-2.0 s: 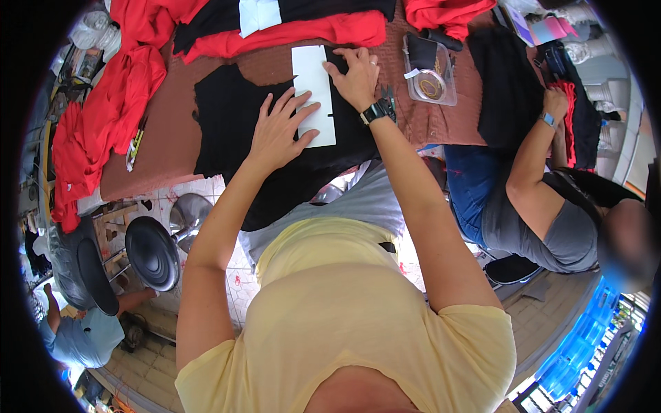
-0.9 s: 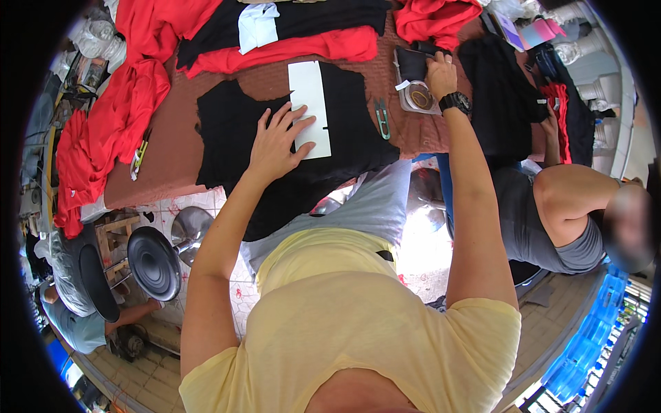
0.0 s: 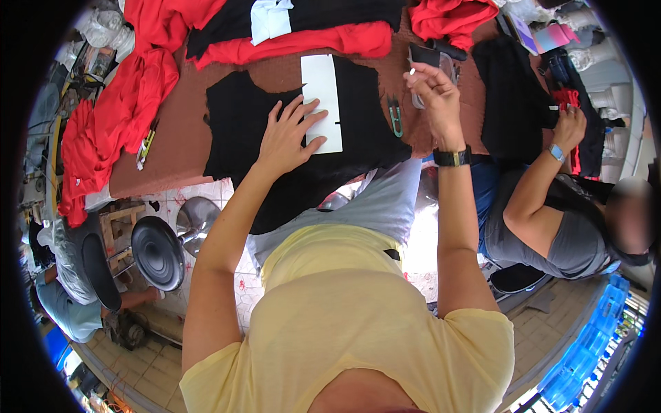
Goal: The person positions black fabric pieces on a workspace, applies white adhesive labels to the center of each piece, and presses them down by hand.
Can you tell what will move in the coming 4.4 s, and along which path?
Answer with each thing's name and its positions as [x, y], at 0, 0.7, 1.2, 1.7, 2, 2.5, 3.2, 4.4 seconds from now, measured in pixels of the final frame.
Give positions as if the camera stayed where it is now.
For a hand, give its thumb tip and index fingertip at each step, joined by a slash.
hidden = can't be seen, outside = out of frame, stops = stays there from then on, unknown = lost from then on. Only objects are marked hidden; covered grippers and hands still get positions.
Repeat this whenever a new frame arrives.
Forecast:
small gold metal tag: [412, 71] [342, 121] [344, 121] [344, 121] [347, 118] [351, 117] [349, 120] [339, 121]
right hand: [409, 80]/[411, 65] [345, 128]/[345, 122] [347, 126]/[344, 119] [348, 125]/[343, 119] [351, 122]/[350, 113] [354, 119]/[356, 109] [353, 121]/[353, 118] [345, 120]/[347, 115]

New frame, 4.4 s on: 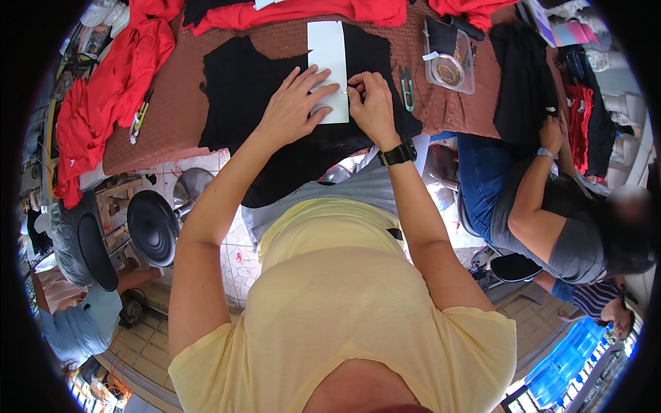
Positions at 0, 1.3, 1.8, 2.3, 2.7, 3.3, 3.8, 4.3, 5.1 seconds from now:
white adhesive tape strip: [431, 56] [431, 56] [429, 57] [385, 70] [347, 85] [347, 90] stops
right hand: [352, 90]/[354, 85] [354, 89]/[358, 82] [433, 55]/[444, 52] [420, 53]/[421, 50] [350, 84]/[351, 78] [348, 84]/[350, 78] [351, 88]/[350, 73] [353, 87]/[348, 72] [360, 96]/[362, 71]

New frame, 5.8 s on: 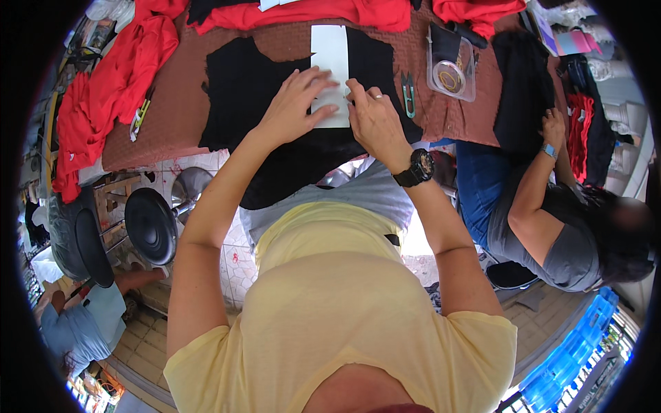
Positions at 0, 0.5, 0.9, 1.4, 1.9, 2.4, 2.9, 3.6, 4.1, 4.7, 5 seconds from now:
white notched paper template: [333, 72] [333, 74] [329, 66] [420, 10] [420, 19] stops
left hand: [331, 106]/[333, 84] [330, 66]/[314, 61] [320, 62]/[308, 66] [408, 3]/outside [344, 62]/[350, 57] [321, 116]/[341, 100] [321, 118]/[340, 102] [327, 110]/[345, 97] [340, 117]/[346, 103] stops
right hand: [354, 108]/[351, 84] [354, 116]/[351, 92] [352, 113]/[351, 92] [344, 124]/[343, 108] [337, 133]/[342, 122] [345, 136]/[347, 124] [350, 134]/[348, 120] [334, 154]/[350, 126] [349, 91]/[354, 86] [342, 91]/[353, 82] [339, 93]/[349, 83]

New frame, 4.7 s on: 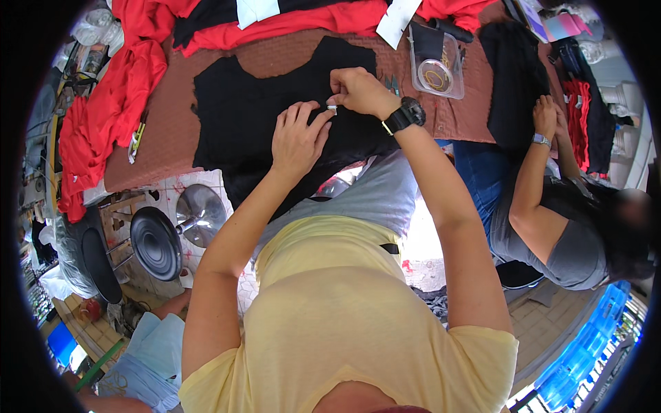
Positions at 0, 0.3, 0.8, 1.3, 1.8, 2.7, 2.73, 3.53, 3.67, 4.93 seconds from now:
black sleeveless garment: [291, 124] [291, 124] [291, 124] [291, 124] [291, 124] [291, 124] [291, 124] [291, 124] [291, 124] [309, 78]
small gold metal tag: [332, 108] [332, 108] [332, 108] [332, 108] [332, 108] [332, 108] [332, 108] [332, 108] [332, 108] [310, 76]
white adhesive tape strip: [333, 108] [332, 106] [332, 107] [332, 108] [332, 109] [332, 109] [332, 109] [332, 109] [332, 109] [307, 79]
threaded sewing needle: hidden hidden hidden hidden hidden [454, 29] [455, 29] [427, 78] [387, 92] hidden
left hand: [327, 126]/[332, 111] [327, 126]/[331, 111] [343, 136]/[338, 109] [343, 134]/[337, 108] [335, 121]/[337, 105] [306, 171]/[305, 176] [301, 175]/[300, 180] [268, 215]/[264, 217] [266, 165]/[261, 164] [261, 81]/[285, 74]
right hand: [329, 101]/[339, 91] [328, 103]/[336, 92] [339, 111]/[345, 104] [431, 54]/[432, 53] [428, 37]/[435, 37] [458, 51]/[445, 47] [459, 51]/[446, 44] [416, 84]/[413, 82] [389, 99]/[391, 94] [356, 36]/[361, 37]

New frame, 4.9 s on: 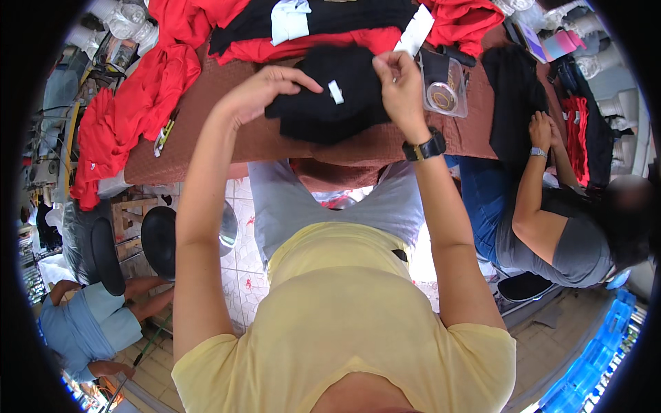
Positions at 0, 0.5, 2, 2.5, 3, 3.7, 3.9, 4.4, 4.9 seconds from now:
black sleeveless garment: [333, 95] [338, 110] stops
small gold metal tag: [336, 92] [330, 116] [344, 115] [344, 119] stops
white adhesive tape strip: [336, 92] [329, 116] [340, 114] [340, 118] [340, 120] stops
left hand: [293, 92]/[314, 88] [319, 110]/[337, 101] [340, 119]/[328, 67] [339, 122]/[326, 74] [340, 126]/[328, 76] stops
right hand: [375, 60]/[379, 60] [456, 160]/[446, 160] [359, 130]/[347, 116] [355, 129]/[346, 115] [355, 133]/[345, 118] stops

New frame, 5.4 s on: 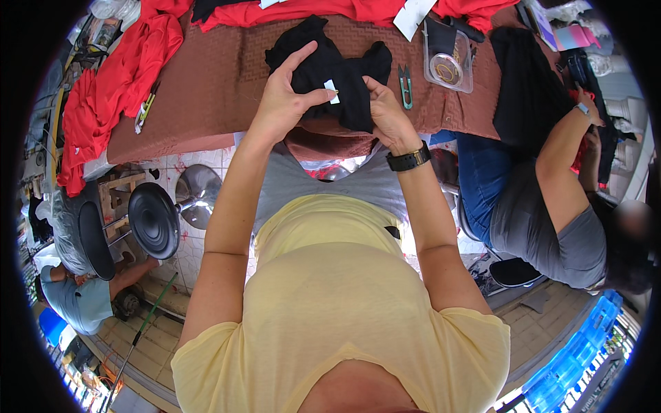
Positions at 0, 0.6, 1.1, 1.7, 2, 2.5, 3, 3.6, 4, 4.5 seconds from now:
white adhesive tape strip: [332, 92] [331, 85] [325, 80] [331, 82] [334, 83] stops
left hand: [334, 97]/[321, 46] [332, 89]/[312, 42] [324, 82]/[304, 35] [330, 86]/[311, 38] [333, 87]/[317, 40] [334, 88]/[318, 43] [333, 89]/[316, 41] [330, 89]/[317, 40] [331, 90]/[321, 41] [337, 91]/[322, 42]
right hand: [345, 97]/[345, 81] [356, 79]/[359, 67] [590, 134]/[588, 127] [388, 94]/[385, 84] [353, 92]/[351, 83] [356, 93]/[350, 80] [354, 91]/[350, 80] [352, 91]/[349, 81] [352, 92]/[351, 82] [353, 85]/[349, 75]

